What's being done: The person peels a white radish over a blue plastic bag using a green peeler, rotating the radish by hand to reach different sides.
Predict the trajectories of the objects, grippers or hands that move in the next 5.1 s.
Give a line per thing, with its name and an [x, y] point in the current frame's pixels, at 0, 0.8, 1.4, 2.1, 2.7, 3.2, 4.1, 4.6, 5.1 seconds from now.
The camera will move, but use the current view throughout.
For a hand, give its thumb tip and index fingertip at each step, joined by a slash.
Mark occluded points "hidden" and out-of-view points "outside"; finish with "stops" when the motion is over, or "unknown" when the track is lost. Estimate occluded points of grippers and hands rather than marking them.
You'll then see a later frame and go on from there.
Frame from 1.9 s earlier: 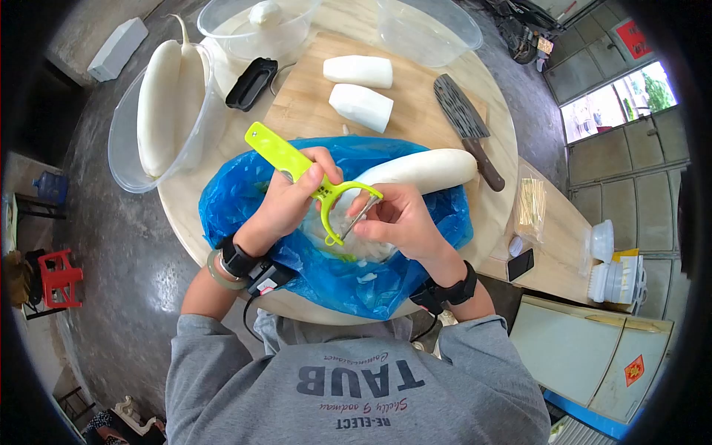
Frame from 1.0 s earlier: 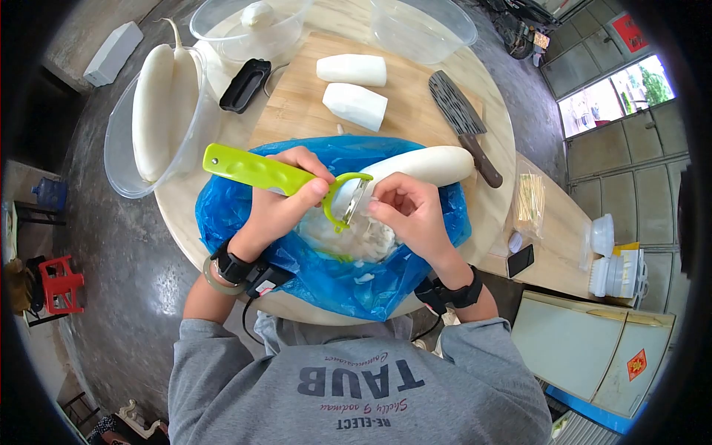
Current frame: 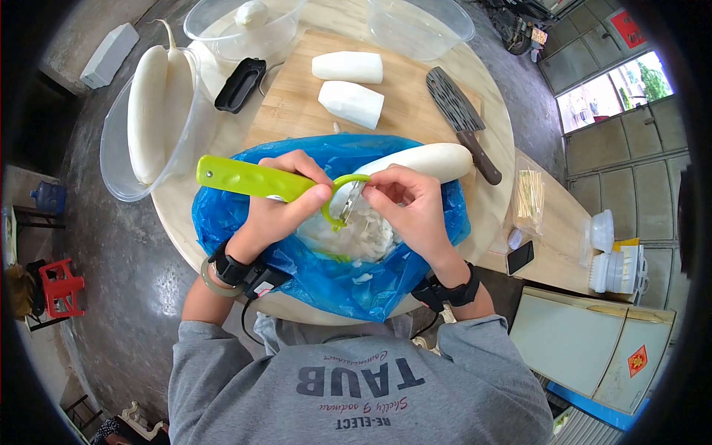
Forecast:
green vegetable peeler: [287, 186] [295, 172] [307, 174] [304, 173] [290, 169] [271, 167] [261, 156] [263, 156] [257, 152]
left hand: [330, 190]/[324, 188] [313, 164]/[325, 176] [304, 146]/[329, 176] [301, 147]/[327, 178] [293, 153]/[316, 172] [273, 142]/[294, 159] [259, 131]/[280, 145] [261, 128]/[282, 146] [266, 136]/[280, 125]
right hand: [365, 192]/[363, 186] [366, 195]/[354, 185] [356, 209]/[340, 209] [352, 219]/[339, 211] [346, 223]/[351, 205] [368, 214]/[366, 210] [385, 228]/[380, 219] [420, 195]/[412, 165] [420, 189]/[406, 154]

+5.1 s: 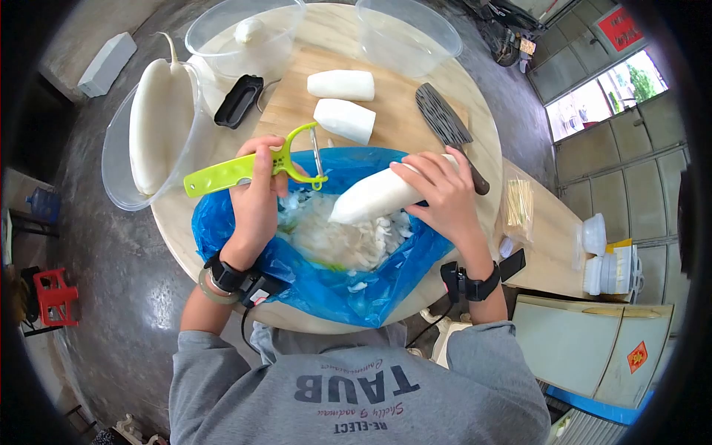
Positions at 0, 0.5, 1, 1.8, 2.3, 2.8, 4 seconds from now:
green vegetable peeler: [257, 166] [286, 176] [263, 161] [240, 177] [247, 187] [246, 188] [291, 211]
whole white radish: [394, 188] [391, 179] [379, 162] [397, 159] [406, 154] [387, 149] [392, 154]
left hand: [266, 151]/[279, 141] [349, 241]/[306, 139] [317, 201]/[279, 125] [243, 172]/[245, 147] [249, 184]/[255, 179] [254, 176]/[261, 185] [321, 203]/[314, 202]
right hand: [410, 201]/[396, 167] [383, 195]/[365, 191] [371, 255]/[375, 250] [402, 195]/[378, 141] [436, 192]/[393, 132] [412, 160]/[373, 136] [394, 172]/[359, 151]

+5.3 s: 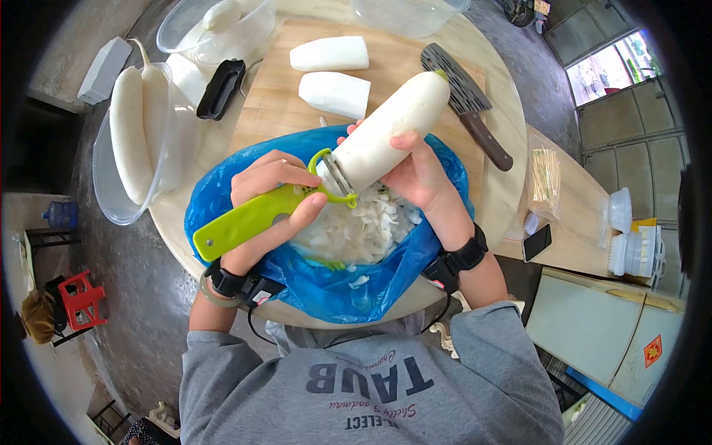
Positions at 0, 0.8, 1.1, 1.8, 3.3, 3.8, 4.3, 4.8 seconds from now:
green vegetable peeler: [280, 202] [245, 185] [247, 196] [284, 208] [253, 216] [288, 223] [291, 225] [282, 236]
left hand: [320, 192]/[308, 185] [280, 176]/[274, 184] [284, 178]/[278, 182] [331, 193]/[313, 182] [295, 192]/[271, 201] [333, 204]/[313, 200] [338, 210]/[326, 199] [328, 213]/[313, 204]
right hand: [399, 136]/[359, 121] [401, 133]/[362, 118] [403, 128]/[365, 118] [388, 131]/[361, 118] [393, 123]/[364, 116] stops

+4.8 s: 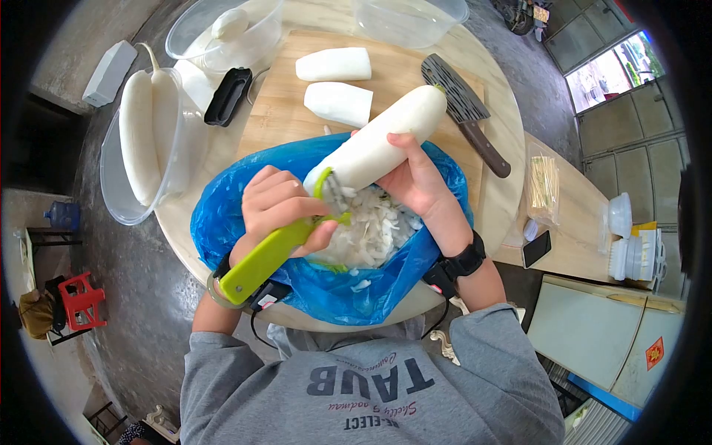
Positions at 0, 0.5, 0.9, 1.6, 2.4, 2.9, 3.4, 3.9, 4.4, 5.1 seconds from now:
green vegetable peeler: [289, 238] [291, 241] [303, 232] [303, 230] [310, 228] [262, 233] [260, 220] [279, 223] [271, 234] [268, 219]
whole white radish: [376, 142] [378, 141] [379, 140] [380, 140] [381, 140] [382, 144] [392, 146] stops
left hand: [333, 217]/[318, 209] [332, 214]/[319, 206] [346, 217]/[340, 204] [343, 217]/[334, 205] [348, 214]/[344, 205] [304, 208]/[284, 214] [305, 200]/[289, 201] [330, 222]/[310, 206] [312, 211]/[299, 212] [312, 200]/[292, 207]
right hand: [393, 132]/[368, 126] [393, 132]/[369, 126] [392, 133]/[370, 126] [394, 134]/[371, 127] [392, 135]/[370, 127] [403, 134]/[369, 125] [420, 133]/[384, 123] [416, 133]/[383, 123] [410, 141]/[382, 125] [404, 142]/[380, 125]

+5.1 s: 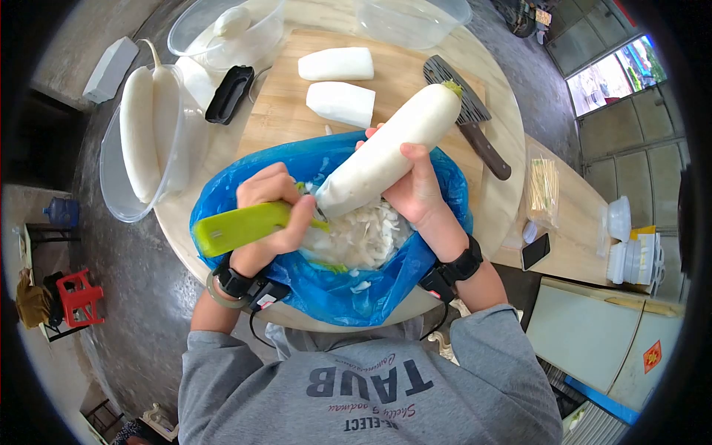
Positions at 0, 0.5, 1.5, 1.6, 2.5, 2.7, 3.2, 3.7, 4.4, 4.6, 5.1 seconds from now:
green vegetable peeler: [267, 218] [280, 201] [258, 183] [254, 182] [270, 197] [291, 202] [265, 211] [255, 221] [262, 233] [259, 220] [251, 214]
left hand: [312, 200]/[292, 207] [326, 189]/[316, 189] [276, 160]/[288, 176] [266, 158]/[282, 174] [317, 186]/[307, 179] [336, 200]/[323, 184] [308, 189]/[295, 195] [296, 201]/[284, 204] [300, 205]/[279, 216] [301, 198]/[283, 205] [297, 195]/[274, 207]
right hand: [405, 143]/[381, 126] [408, 138]/[380, 126] [432, 123]/[379, 121] [436, 121]/[380, 118] [415, 131]/[394, 117] [411, 132]/[393, 118] stops

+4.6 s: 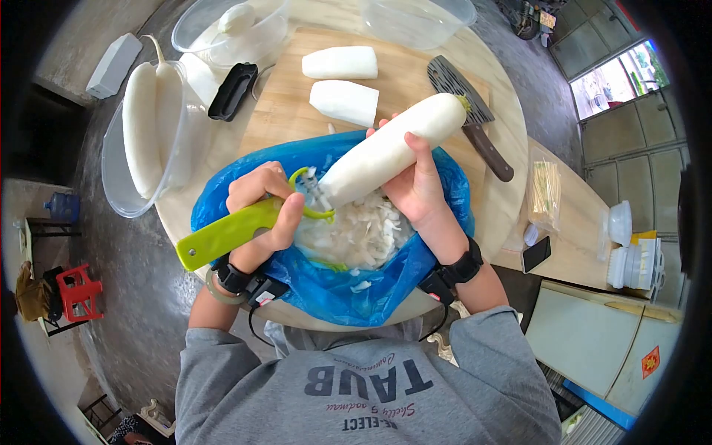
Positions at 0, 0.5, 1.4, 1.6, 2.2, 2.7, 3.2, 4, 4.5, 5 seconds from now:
green vegetable peeler: [259, 217] [252, 210] [254, 209] [264, 211] [218, 219] [224, 158] [254, 174] [248, 189] stops
whole white radish: [392, 150] [388, 150] [390, 150] [392, 150] [403, 161] [403, 108] [416, 129] [423, 145] [441, 161] [416, 138]
left hand: [302, 195]/[284, 202] [298, 192]/[275, 204] [297, 186]/[280, 200] [308, 189]/[292, 201] [262, 196]/[255, 209] [246, 119]/[249, 130] [296, 151]/[286, 158] [267, 184]/[265, 168] [273, 183]/[271, 177] [269, 182]/[266, 175]
right hand: [409, 133]/[392, 119] [409, 131]/[392, 119] [410, 130]/[390, 119] [408, 129]/[389, 120] [433, 128]/[402, 128] [430, 87]/[407, 78] [418, 131]/[414, 92] [478, 144]/[432, 91] [503, 160]/[449, 102] [452, 128]/[417, 86]

